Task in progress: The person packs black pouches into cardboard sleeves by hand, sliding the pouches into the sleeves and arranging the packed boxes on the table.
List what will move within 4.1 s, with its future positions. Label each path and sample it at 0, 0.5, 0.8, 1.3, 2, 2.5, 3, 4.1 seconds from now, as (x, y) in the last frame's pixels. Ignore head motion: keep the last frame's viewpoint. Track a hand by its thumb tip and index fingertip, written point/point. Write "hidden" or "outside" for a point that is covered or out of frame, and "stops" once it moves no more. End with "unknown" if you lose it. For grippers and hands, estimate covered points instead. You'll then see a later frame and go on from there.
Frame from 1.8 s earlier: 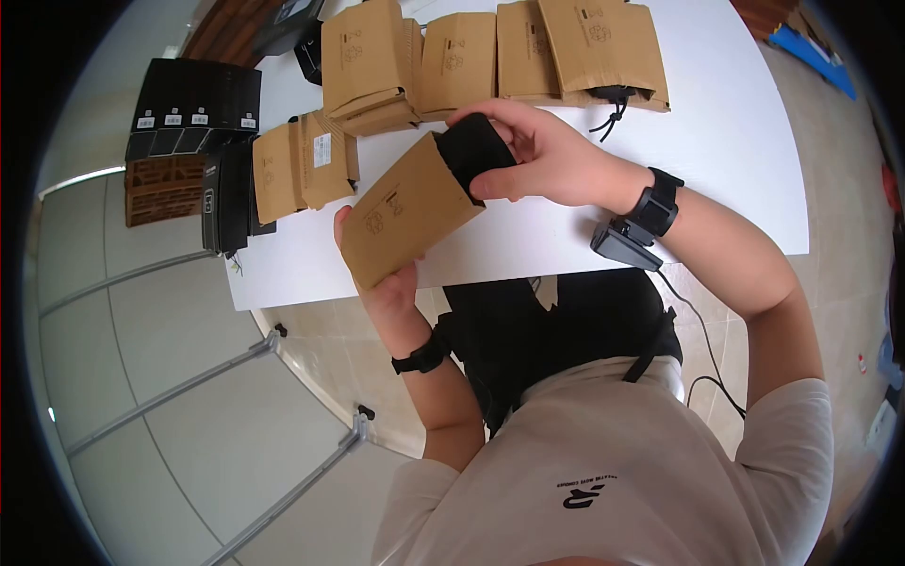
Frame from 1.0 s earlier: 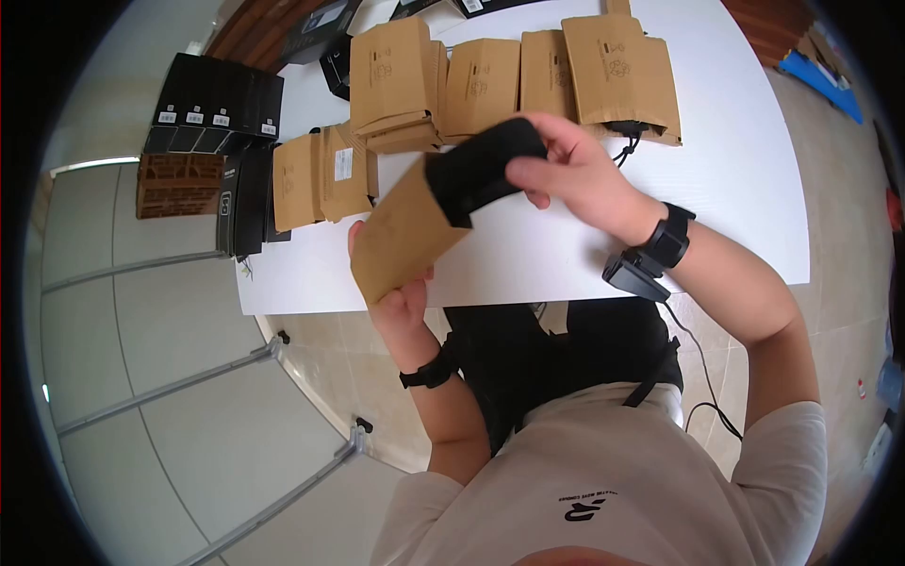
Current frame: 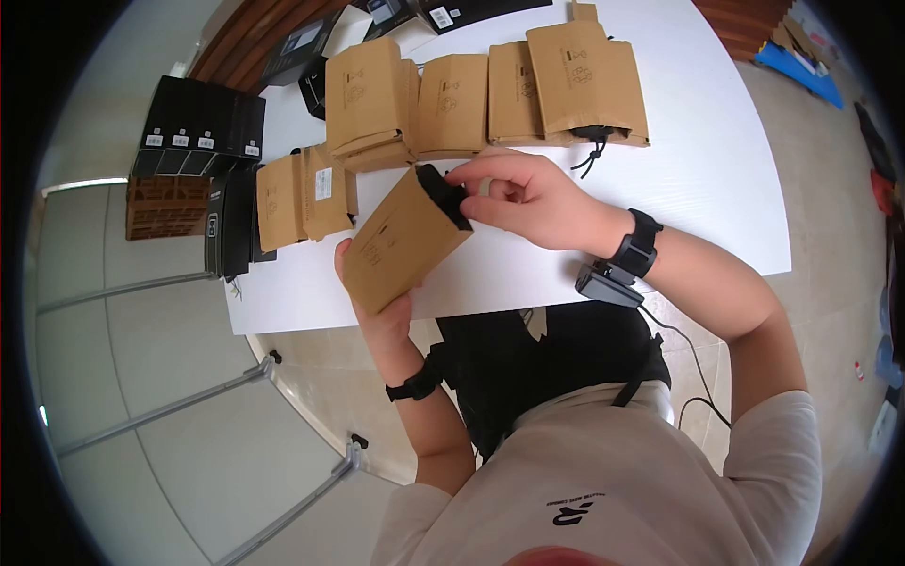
brown cardboard sleeve: (402, 242) (390, 246) (392, 246) (401, 249) (416, 240) (435, 251) (467, 191) (483, 82)
black pouch: (445, 195) (434, 201) (431, 205) (449, 214) (455, 204) hidden hidden (490, 132)
left hand: (397, 288)/(345, 236) (385, 309)/(349, 237) (391, 309)/(352, 237) (384, 305)/(349, 238) (409, 290)/(364, 234) (418, 298)/(374, 231) (426, 256)/(408, 225) (389, 87)/(323, 77)
right hand: (474, 210)/(451, 186) (472, 218)/(457, 187) (474, 221)/(460, 189) (474, 229)/(455, 195) (473, 222)/(453, 200) (475, 250)/(464, 240) (485, 165)/(476, 118) (570, 51)/(585, 32)

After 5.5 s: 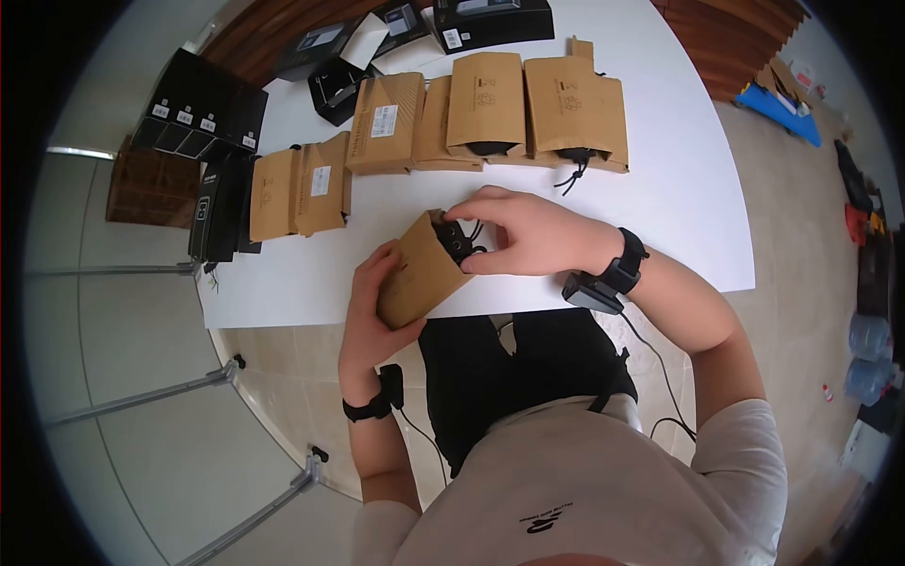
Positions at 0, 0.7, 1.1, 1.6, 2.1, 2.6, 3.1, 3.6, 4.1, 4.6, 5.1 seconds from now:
brown cardboard sleeve: (421, 269) (427, 255) (423, 251) (425, 256) (431, 252) (417, 257) (388, 276) (388, 249) (400, 258) (419, 253) (425, 248)
black pouch: (454, 241) (471, 231) (466, 226) (471, 231) (477, 223) (473, 233) (478, 204) (483, 171) (469, 206) (462, 219) (453, 217)
left hand: (416, 320)/(396, 252) (423, 301)/(391, 240) (426, 302)/(384, 241) (427, 308)/(385, 243) (427, 295)/(386, 242) (421, 294)/(375, 248) (416, 293)/(363, 239) (402, 300)/(350, 246) (408, 304)/(363, 244) (418, 299)/(378, 245) (431, 300)/(382, 243)
right hand: (473, 266)/(453, 215) (481, 256)/(455, 220) (479, 254)/(453, 210) (489, 255)/(456, 209) (467, 227)/(457, 211) (483, 250)/(478, 224) (504, 166)/(486, 167) (556, 110)/(509, 102) (502, 163)/(485, 157) (466, 223)/(453, 190) (463, 221)/(454, 206)

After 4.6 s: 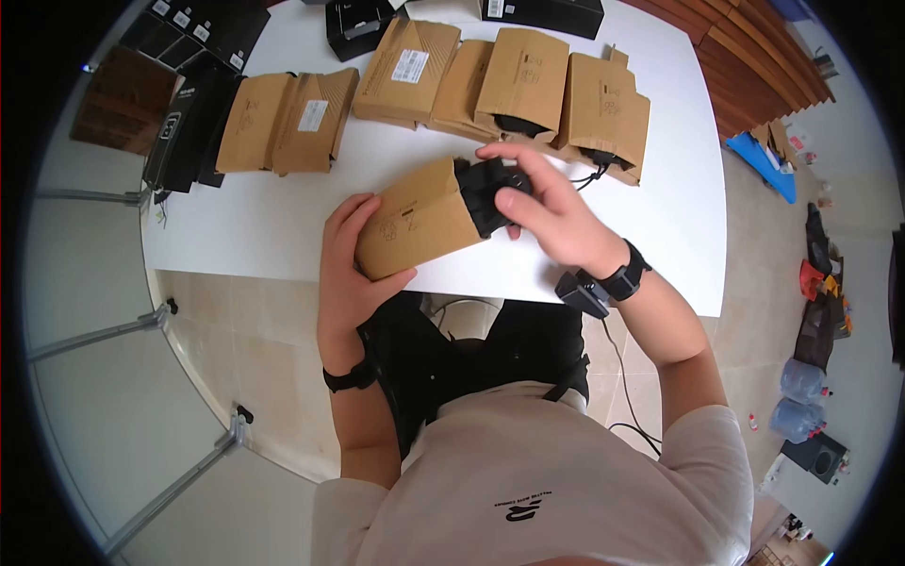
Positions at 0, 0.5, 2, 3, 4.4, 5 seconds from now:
brown cardboard sleeve: (419, 218) (430, 214) (405, 45) (397, 51) stops
left hand: (407, 269)/(376, 200) (426, 273)/(385, 199) (411, 65)/(340, 40) (234, 536)/outside (388, 225)/(400, 250) (404, 244)/(391, 268)

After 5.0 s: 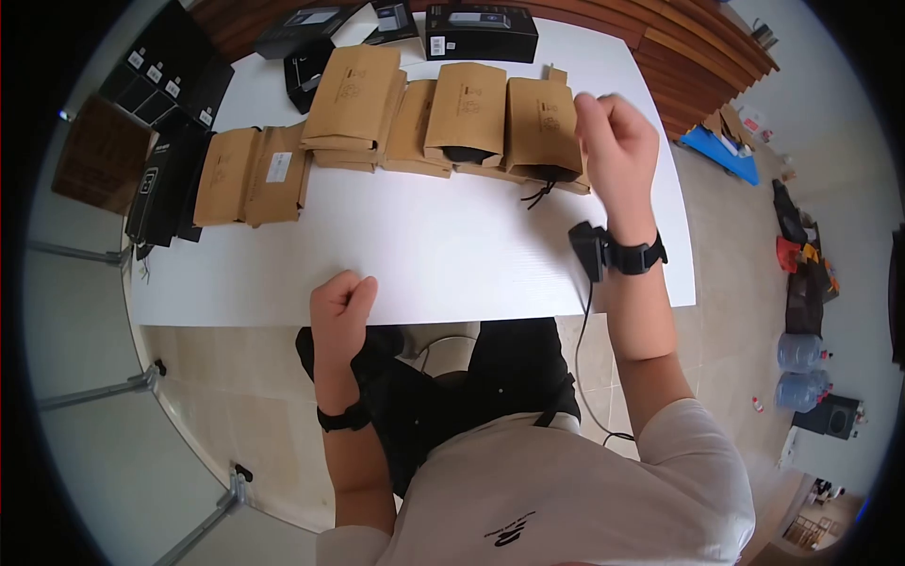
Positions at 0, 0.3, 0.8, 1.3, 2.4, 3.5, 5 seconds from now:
brown cardboard sleeve: (543, 125) (543, 125) (545, 131) (545, 147) (446, 200) (385, 231) (394, 234)
black pouch: (546, 173) (546, 173) (546, 173) (534, 194) hidden (437, 203) (325, 258)
left hand: (372, 280)/(363, 304) (359, 276)/(357, 307) (351, 273)/(358, 301) (358, 275)/(359, 298) (422, 244)/(406, 216) (347, 279)/(317, 208) (378, 279)/(326, 209)
right hand: (577, 102)/(580, 131) (557, 105)/(590, 82) (552, 115)/(576, 91) (557, 110)/(573, 106) (499, 167)/(487, 140) (452, 236)/(427, 184) (456, 216)/(435, 185)

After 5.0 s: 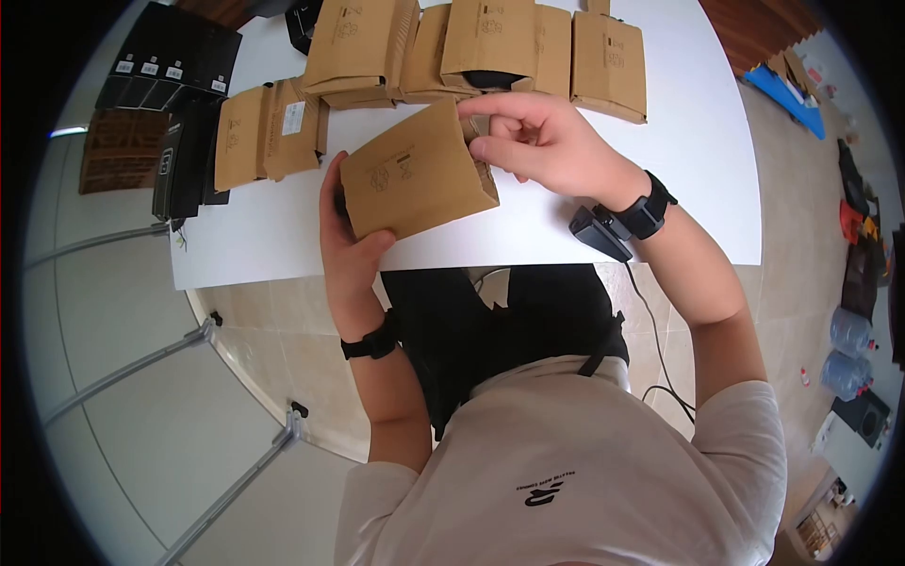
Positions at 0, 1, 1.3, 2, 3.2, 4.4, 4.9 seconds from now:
brown cardboard sleeve: (417, 173) (380, 178) (386, 173) hidden (375, 198) (348, 195) (372, 191)
black pouch: (342, 207) (462, 139) (467, 131) (522, 129) (511, 189) (447, 166) (456, 169)
left hand: (395, 226)/(340, 155) (355, 232)/(318, 163) (356, 224)/(321, 165) unknown
right hand: (480, 150)/(452, 117) (490, 133)/(471, 93) (476, 145)/(462, 93) (530, 65)/(499, 57) (494, 144)/(470, 137) (481, 128)/(457, 118) (472, 150)/(463, 136)

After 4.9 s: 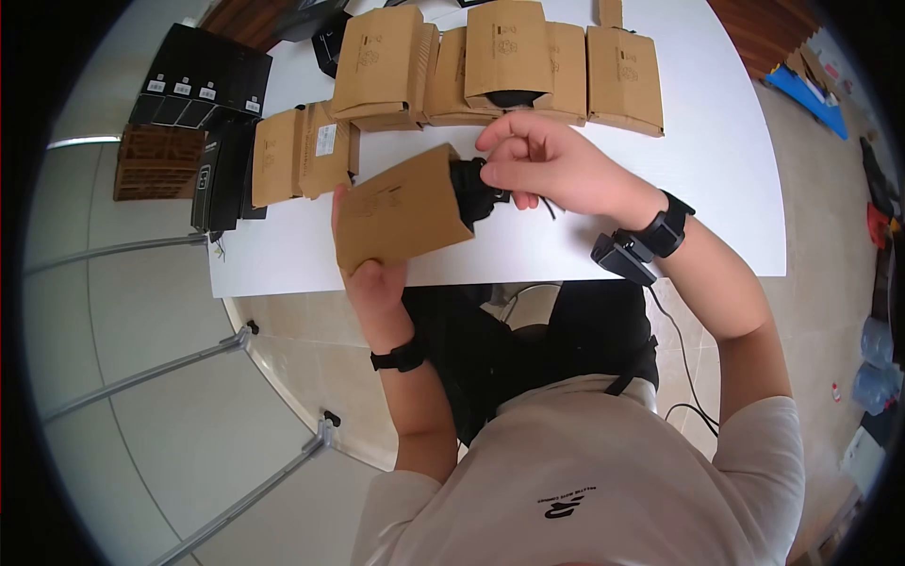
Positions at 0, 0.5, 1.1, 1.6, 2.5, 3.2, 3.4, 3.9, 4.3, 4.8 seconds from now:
brown cardboard sleeve: (506, 48) (506, 48) (506, 48) (506, 48) (506, 48) (506, 48) (506, 48) (517, 41) (473, 128) (462, 196)
brown cardboard sleeve: (400, 211) (381, 203) (379, 203) (444, 185) (623, 27) (607, 54) (607, 57) (600, 60) (610, 57) (610, 57)
black pouch: (477, 190) (447, 170) (422, 177) (495, 143) (614, 88) (605, 108) (607, 110) (595, 115) (611, 116) (611, 116)
left hand: (357, 264)/(338, 191) (340, 255)/(336, 191) (348, 260)/(341, 191) (450, 253)/(377, 186) (418, 253)/(414, 200) (500, 209)/(468, 154) (562, 89)/(487, 67) (546, 76)/(476, 34) (497, 182)/(426, 104) (501, 252)/(406, 192)
right hand: (491, 171)/(483, 157) (490, 173)/(476, 160) (483, 177)/(481, 178) (485, 198)/(479, 164) (679, 7)/(651, 7) (630, 21)/(639, 20) (637, 25)/(644, 26) (644, 24)/(641, 33) (643, 17)/(647, 27) (481, 232)/(496, 244)

